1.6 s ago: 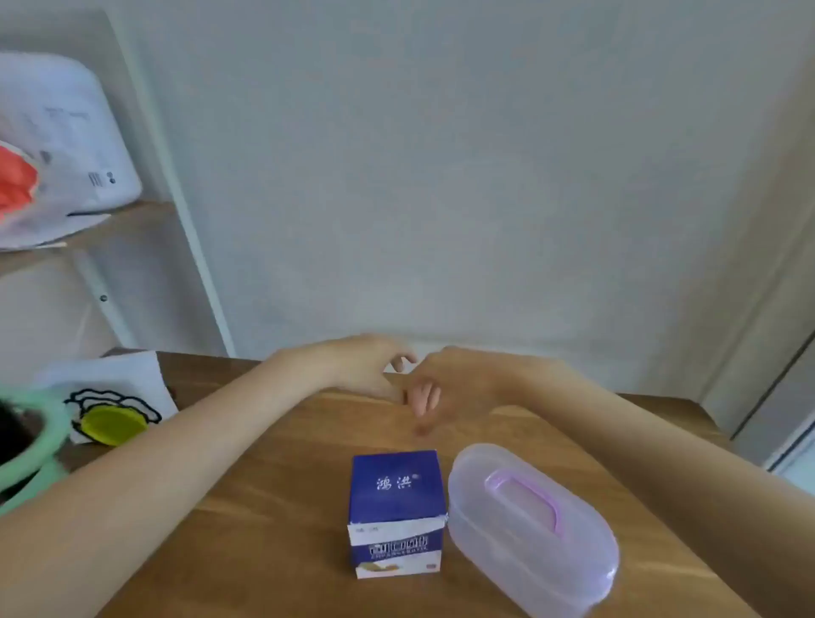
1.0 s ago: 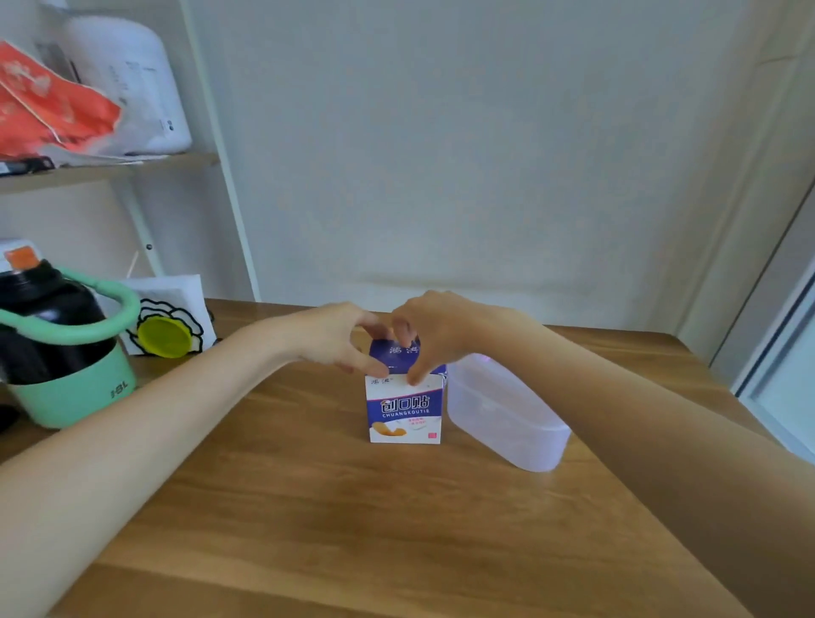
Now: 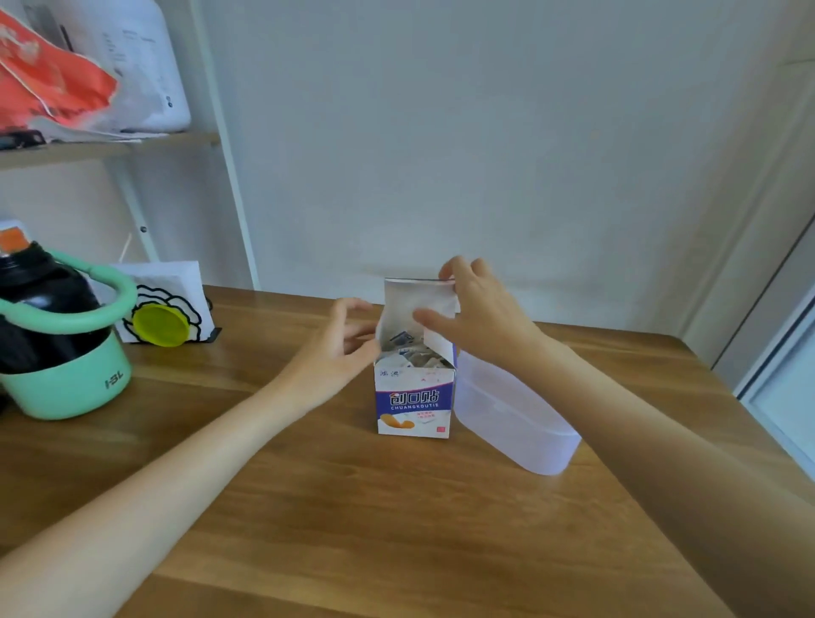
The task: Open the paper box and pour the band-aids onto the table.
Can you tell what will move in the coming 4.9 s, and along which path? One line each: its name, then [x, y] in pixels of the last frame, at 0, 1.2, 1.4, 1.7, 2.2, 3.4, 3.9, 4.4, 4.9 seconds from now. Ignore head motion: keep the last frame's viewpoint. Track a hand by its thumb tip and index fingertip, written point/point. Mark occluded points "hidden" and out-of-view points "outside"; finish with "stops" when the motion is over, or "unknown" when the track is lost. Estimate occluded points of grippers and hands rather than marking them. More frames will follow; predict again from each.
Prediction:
blue and white paper band-aid box: [415, 381] [411, 388] [362, 390] [355, 394] [368, 373] [369, 310] [385, 323] [337, 318] [327, 312]
pile of wrapped band-aids: [411, 349] [411, 349] [349, 353] [338, 360] [363, 307] [421, 451] stops
left hand: [381, 340]/[377, 305] [405, 384]/[399, 335] [358, 385]/[353, 323] [348, 383]/[340, 322] [357, 359]/[344, 316] [372, 349]/[354, 289] [378, 377]/[372, 314] [320, 355]/[319, 297] [313, 350]/[306, 292]
right hand: [416, 308]/[440, 277] [409, 365]/[388, 343] [356, 366]/[333, 345] [335, 360]/[336, 363] [372, 258]/[359, 258] [354, 352]/[358, 319] [367, 395]/[348, 375] [409, 324]/[360, 316] [348, 348]/[341, 337]

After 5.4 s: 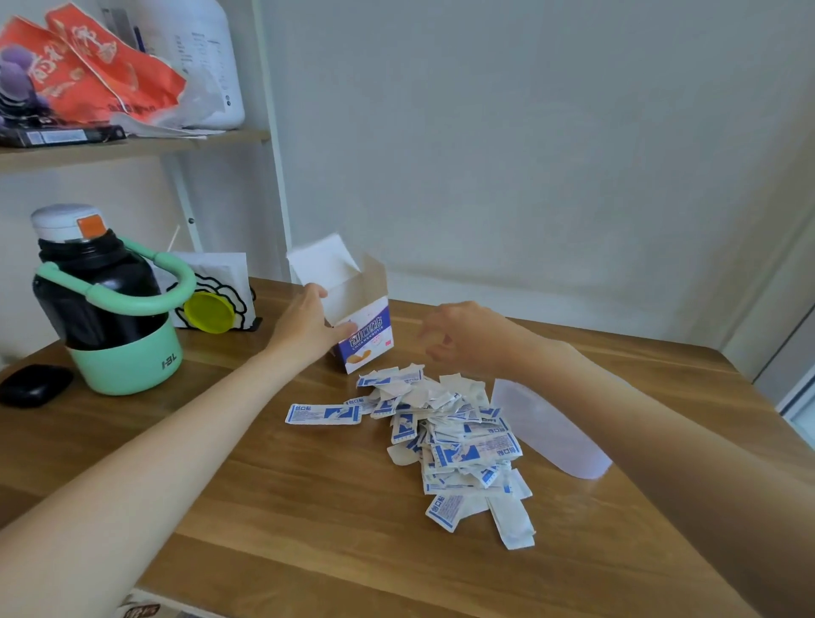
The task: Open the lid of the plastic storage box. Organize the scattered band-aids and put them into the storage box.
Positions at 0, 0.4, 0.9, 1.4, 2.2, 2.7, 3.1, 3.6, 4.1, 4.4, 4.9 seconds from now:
translucent purple plastic storage box: [556, 423] [556, 423] [552, 379] [555, 371] [561, 378] [559, 385] stops
pile of wrapped band-aids: [450, 440] [450, 440] [450, 440] [450, 440] [450, 440] [450, 440] [450, 440] [444, 410] [431, 385] [427, 390] [419, 384]
left hand: [357, 321]/[325, 289] [375, 301]/[362, 268] [513, 382]/[510, 319] [528, 381]/[521, 310] [531, 392]/[520, 329] [530, 390]/[499, 291] [519, 393]/[512, 318] [424, 436]/[454, 391] [399, 388]/[410, 378] [413, 422]/[418, 404] [434, 432]/[406, 430]
right hand: [428, 340]/[415, 340] [482, 368]/[483, 330] [535, 400]/[490, 316] [556, 375]/[550, 318] [547, 379]/[560, 323] [593, 326]/[591, 317] [535, 325]/[531, 322] [472, 442]/[421, 414] [438, 414]/[416, 385] [452, 408]/[443, 410] [473, 417]/[444, 389]

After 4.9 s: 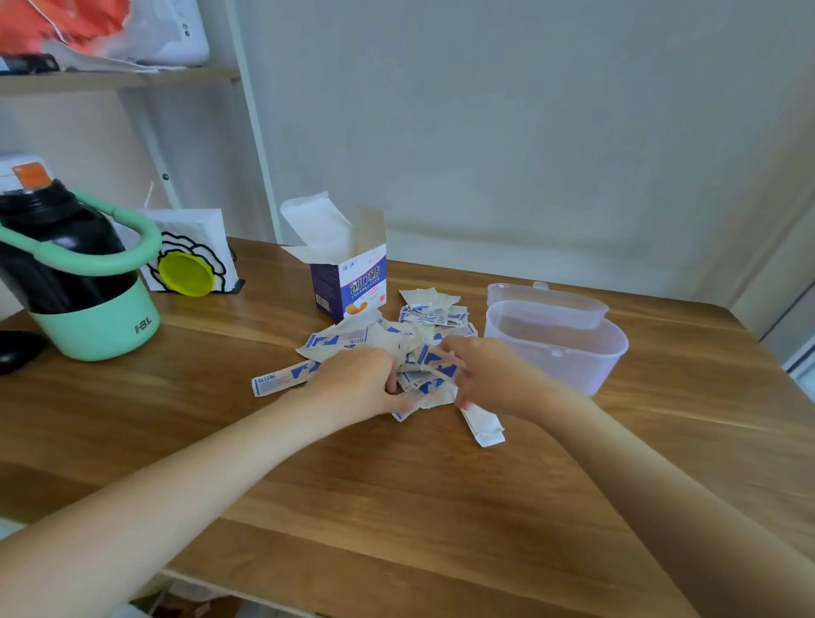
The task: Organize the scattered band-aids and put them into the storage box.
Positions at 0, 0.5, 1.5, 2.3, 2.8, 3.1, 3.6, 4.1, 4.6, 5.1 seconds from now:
small stack of band-aids: [439, 363] [452, 392] [406, 391] [419, 370] [442, 356] [420, 373] [413, 403] [431, 400] [542, 305] [556, 369]
left hand: [420, 395]/[392, 393] [426, 403]/[411, 380] [329, 359]/[339, 335] [359, 360]/[353, 357] [389, 338]/[373, 316] [395, 325]/[405, 337] [412, 411]/[408, 398] [400, 386]/[418, 374] [494, 288]/[514, 275] [529, 375]/[510, 358]
right hand: [461, 378]/[432, 350] [451, 380]/[442, 388] [407, 384]/[396, 371] [430, 363]/[412, 341] [448, 348]/[451, 361] [419, 355]/[417, 358] [438, 391]/[413, 361] [464, 389]/[443, 379] [570, 290]/[549, 292] [576, 343]/[556, 354]

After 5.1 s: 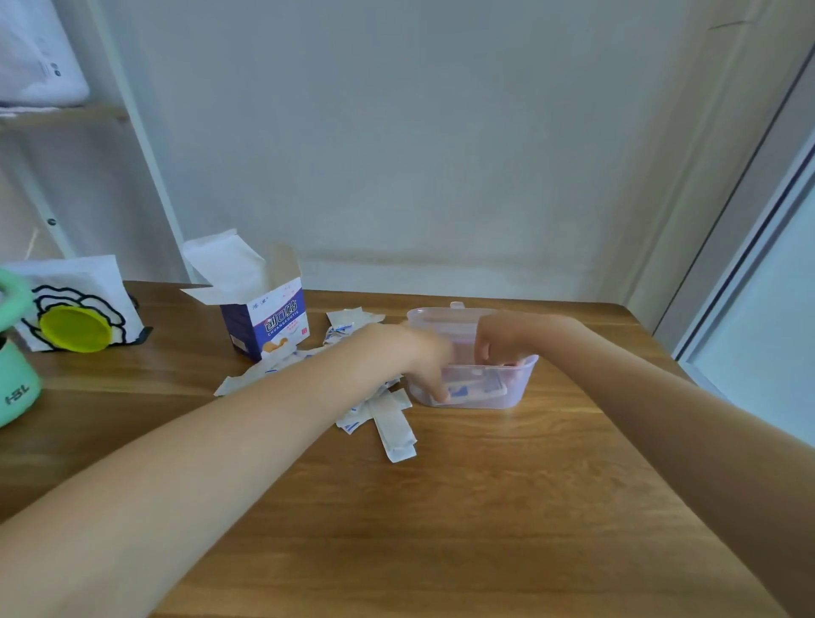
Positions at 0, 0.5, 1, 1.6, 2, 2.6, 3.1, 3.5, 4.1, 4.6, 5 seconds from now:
small stack of band-aids: hidden hidden hidden hidden [360, 409] [380, 372] [381, 376] [394, 345] [348, 403] [383, 392] [362, 395]
left hand: [450, 394]/[432, 379] [449, 371]/[456, 358] [356, 340]/[359, 330] [319, 445]/[333, 422] [355, 422]/[360, 399] [344, 389]/[314, 400] [374, 396]/[364, 403] [331, 421]/[331, 414] [294, 427]/[326, 402] [334, 359]/[357, 343] [341, 323]/[369, 315]
right hand: [492, 356]/[477, 369] [480, 343]/[484, 353] [388, 317]/[389, 331] [345, 395]/[321, 381] [346, 420]/[346, 407] [387, 348]/[391, 357] [378, 352]/[380, 350] [392, 319]/[392, 324] [349, 403]/[332, 369] [361, 381]/[357, 375] [345, 384]/[341, 380]

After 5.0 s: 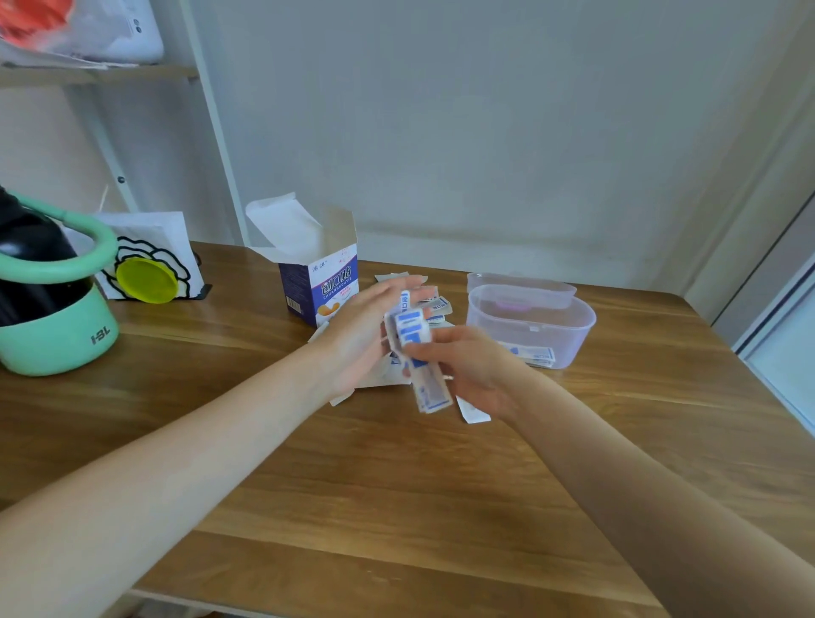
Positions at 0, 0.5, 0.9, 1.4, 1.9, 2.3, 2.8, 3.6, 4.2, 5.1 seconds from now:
small stack of band-aids: [419, 359] [438, 331] [434, 341] [425, 386] [436, 386] [431, 389] [467, 306] [525, 347] [525, 350] [531, 353]
left hand: [402, 288]/[430, 282] [421, 354]/[422, 346] [431, 346]/[429, 348] [422, 383]/[419, 375] [411, 384]/[407, 382] [401, 377]/[397, 378] [434, 304]/[432, 299] [527, 312]/[510, 313] [521, 331]/[504, 330] [503, 254]/[493, 270]
right hand: [403, 348]/[397, 343] [425, 321]/[445, 333] [422, 326]/[416, 339] [424, 389]/[418, 361] [459, 384]/[452, 380] [462, 376]/[443, 374] [504, 290]/[480, 284] [542, 329]/[544, 332] [535, 320]/[540, 328] [526, 266]/[515, 276]

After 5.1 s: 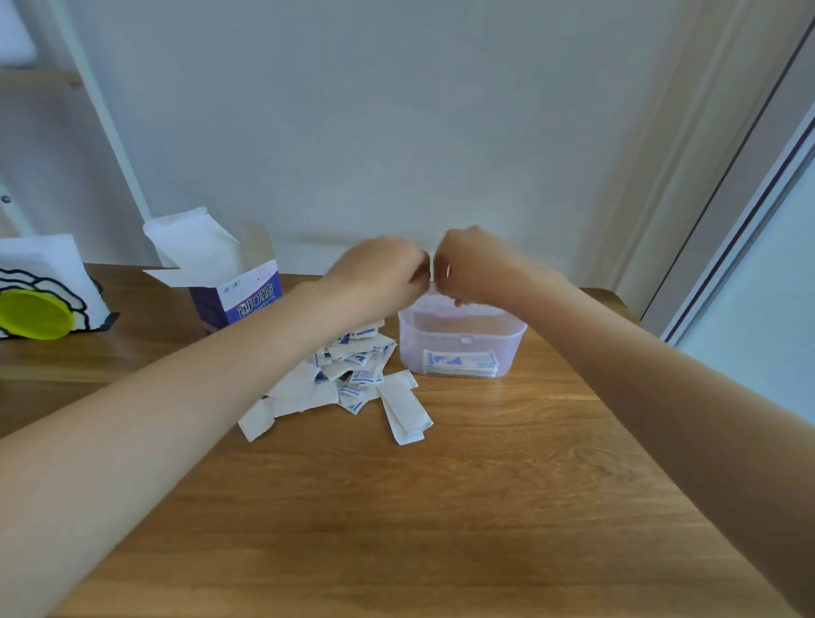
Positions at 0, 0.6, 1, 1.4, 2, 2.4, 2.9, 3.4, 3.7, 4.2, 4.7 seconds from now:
small stack of band-aids: hidden hidden [327, 393] [364, 366] [346, 387] [339, 398] [343, 427] [392, 410] [380, 400] [402, 375] [399, 389]
single wrapped band-aid: hidden hidden hidden [323, 499] [323, 499] [323, 499] [327, 498] [328, 434] [328, 394] hidden hidden
left hand: [423, 264]/[416, 280] [266, 448]/[285, 385] [289, 414]/[305, 371] [316, 372]/[286, 394] [331, 392]/[329, 392] [326, 425]/[349, 411] [303, 490]/[319, 441] [290, 445]/[268, 455] [327, 401]/[329, 399] [350, 381]/[368, 355] [331, 407]/[325, 418]
right hand: [449, 275]/[441, 286] [298, 422]/[307, 382] [313, 399]/[301, 376] [371, 361]/[366, 369] [333, 372]/[340, 384] [332, 380]/[345, 358] [362, 416]/[355, 411] [380, 401]/[367, 407] [371, 393]/[351, 387] [434, 377]/[413, 353] [421, 392]/[417, 410]

